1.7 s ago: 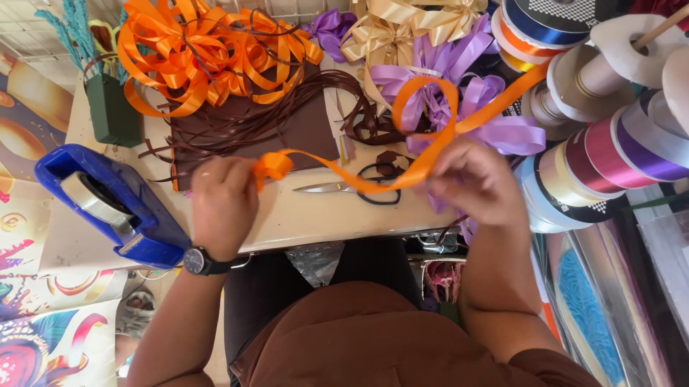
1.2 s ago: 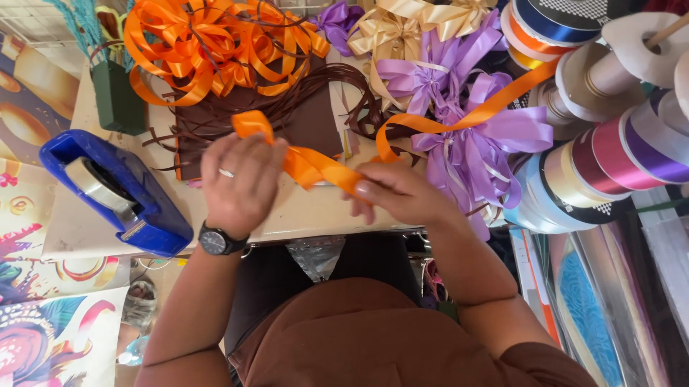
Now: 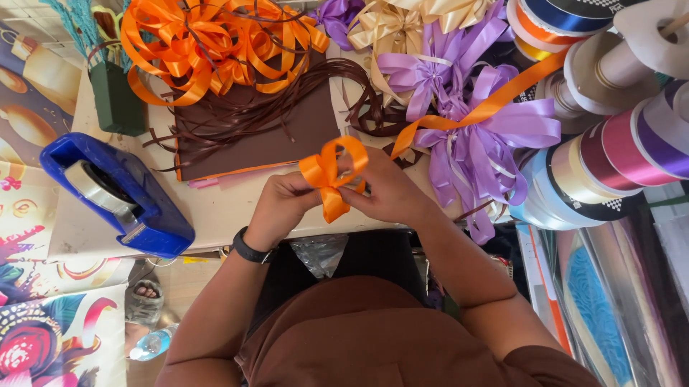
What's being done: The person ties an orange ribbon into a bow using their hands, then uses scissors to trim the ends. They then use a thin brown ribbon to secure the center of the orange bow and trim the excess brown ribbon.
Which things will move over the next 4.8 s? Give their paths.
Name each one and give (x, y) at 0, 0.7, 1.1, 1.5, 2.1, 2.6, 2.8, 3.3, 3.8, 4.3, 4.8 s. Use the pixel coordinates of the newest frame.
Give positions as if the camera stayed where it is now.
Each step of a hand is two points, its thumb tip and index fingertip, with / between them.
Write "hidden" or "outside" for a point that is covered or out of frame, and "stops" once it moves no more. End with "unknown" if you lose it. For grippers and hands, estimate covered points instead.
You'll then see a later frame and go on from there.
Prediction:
orange ribbon bow: (332, 181) (250, 177) (303, 154) (317, 134) (378, 136) (367, 123) (366, 128) (360, 156) (332, 184) (300, 178) (272, 183)
left hand: (340, 192)/(336, 182) (262, 189)/(269, 188) (308, 164)/(317, 156) (325, 155)/(330, 143) (375, 150)/(378, 139) (367, 133)/(368, 130) (363, 147)/(359, 147) (365, 165)/(362, 163) (328, 197)/(338, 185) (293, 182)/(302, 177) (266, 193)/(274, 191)
right hand: (334, 188)/(334, 177) (433, 151)/(430, 149) (379, 201)/(376, 196) (405, 187)/(406, 181) (424, 123)/(401, 114) (385, 137)/(403, 109) (384, 139)/(388, 129) (370, 161)/(377, 151) (552, 75)/(523, 67) (377, 236)/(366, 238) (542, 178)/(471, 134)

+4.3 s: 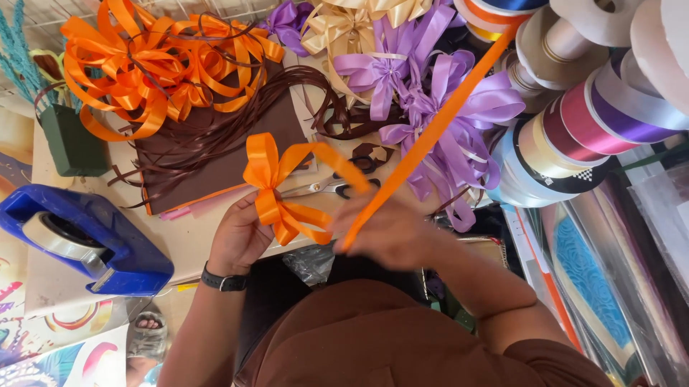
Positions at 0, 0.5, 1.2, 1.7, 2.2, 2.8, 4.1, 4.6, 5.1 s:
orange ribbon bow: (273, 196) (245, 205) (238, 202) (287, 200) (284, 197) (290, 200) (248, 213) (271, 203) (284, 201)
left hand: (266, 201)/(275, 194) (241, 216)/(249, 212) (233, 211)/(241, 204) (294, 221)/(292, 221) (293, 216)/(290, 207) (299, 214)/(297, 212) (246, 223)/(250, 218) (275, 231)/(271, 226) (294, 227)/(290, 213)
right hand: (348, 251)/(337, 254) (499, 171)/(425, 135) (520, 137)/(493, 136) (294, 219)/(299, 219) (301, 216)/(299, 210) (307, 219)/(317, 194) (475, 94)/(455, 93) (284, 224)/(285, 219) (300, 223)/(312, 208)

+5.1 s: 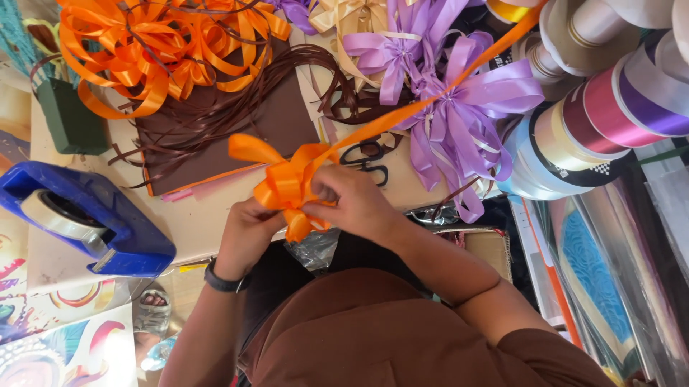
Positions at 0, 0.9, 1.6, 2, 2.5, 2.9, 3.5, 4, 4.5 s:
orange ribbon bow: (289, 185) (227, 178) (210, 197) (224, 205) (214, 205) (247, 149) (270, 149) (244, 121) (238, 128)
black-handled scissors: (361, 168) (350, 185) (304, 190) (334, 181) stops
thin brown ribbon: hidden hidden hidden (278, 93) (309, 46) (333, 71) (295, 191) (302, 179) (271, 209)
left hand: (298, 212)/(295, 197) (219, 191)/(218, 187) (203, 211)/(205, 202) (222, 225)/(222, 219) (205, 227)/(209, 222) (251, 167)/(253, 155) (286, 170)/(283, 161) (259, 145)/(260, 143) (244, 140)/(244, 136)
right hand: (305, 208)/(318, 192) (372, 217)/(379, 191) (339, 204)/(341, 186) (278, 106)/(272, 105) (319, 36)/(316, 45) (360, 46)/(359, 49) (275, 208)/(284, 208) (292, 212)/(288, 134) (304, 228)/(299, 151)

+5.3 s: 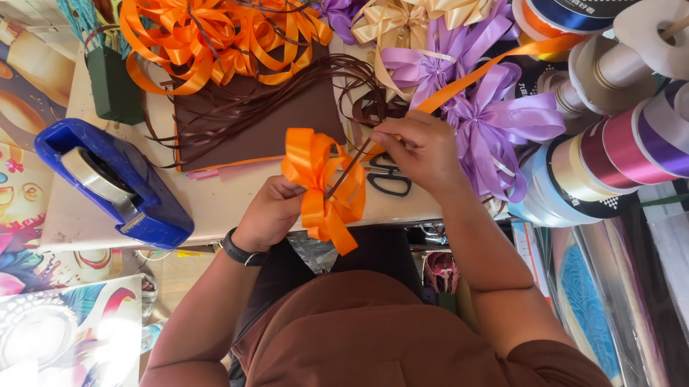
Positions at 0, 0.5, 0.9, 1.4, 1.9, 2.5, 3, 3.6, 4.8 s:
orange ribbon bow: (321, 188) (346, 190) (360, 228) (354, 204) (375, 252) (351, 224) (359, 226) (359, 228) (354, 218)
thin brown ribbon: (348, 170) (336, 179) (317, 176) (373, 139) (370, 155) (334, 181) (325, 179) (330, 187) (350, 189)
left hand: (325, 197)/(328, 181) (323, 209)/(326, 217) (335, 225)/(334, 236) (324, 214)/(328, 214) (356, 235)/(364, 236) (319, 211)/(332, 214) (335, 207)/(343, 210) (331, 211)/(340, 214) (321, 198)/(342, 203)
right hand: (375, 134)/(377, 128) (360, 154)/(335, 132) (319, 172)/(323, 200) (398, 89)/(379, 104) (376, 73)/(367, 87) (336, 182)/(331, 177) (338, 194)/(319, 174) (342, 177)/(321, 161) (382, 181)/(377, 193)

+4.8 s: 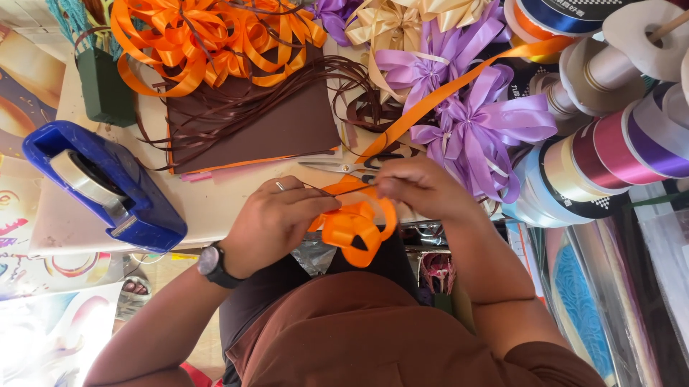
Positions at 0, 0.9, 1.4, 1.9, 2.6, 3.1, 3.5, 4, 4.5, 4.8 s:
orange ribbon bow: (351, 220) (354, 226) (342, 225) (352, 202) (348, 226) (340, 221) (330, 199) (302, 180) outside (252, 29)
thin brown ribbon: (347, 191) (347, 219) (346, 209) (324, 196) (327, 197) (328, 195) (329, 178) (333, 167) hidden hidden
left hand: (318, 201)/(339, 206) (327, 199)/(339, 198) (291, 183)/(301, 206) (305, 199)/(297, 214) (325, 205)/(331, 214) (316, 194)/(326, 204) (303, 183)/(317, 191) (246, 154)/(255, 156) (290, 66)/(265, 38) (399, 151)/(408, 140)
right hand: (378, 183)/(373, 195) (362, 216)/(352, 202) (362, 201)/(351, 197) (365, 197)/(343, 203) (328, 186)/(319, 182) (326, 220)/(346, 211) (347, 176)/(344, 171) (447, 173)/(425, 193) (421, 180)/(397, 187) (386, 198)/(374, 198)

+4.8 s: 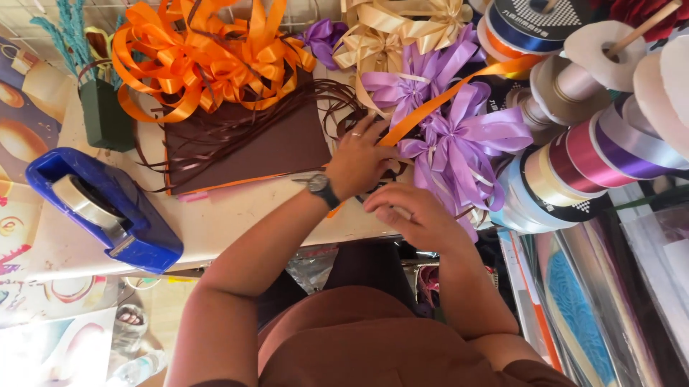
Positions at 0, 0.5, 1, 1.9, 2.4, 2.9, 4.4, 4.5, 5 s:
long orange ribbon strand: (407, 125) (423, 77) (265, 215) (327, 206) (302, 195) (351, 181) (462, 191) (424, 218) (481, 158)
left hand: (389, 165)/(397, 155) (371, 94)/(373, 85) (140, 256)/(155, 228) (318, 189)/(333, 163) (276, 144)/(272, 147) (339, 188)/(334, 180) (224, 144)/(238, 145) (218, 123)/(230, 124) (295, 145)/(301, 145)
right hand: (376, 209)/(365, 210) (405, 205)/(399, 209) (406, 194)/(401, 194) (352, 181)/(344, 198) (334, 234)/(327, 232) (355, 177)/(356, 160) (539, 272)/(520, 259) (424, 244)/(402, 233) (426, 177)/(402, 181)

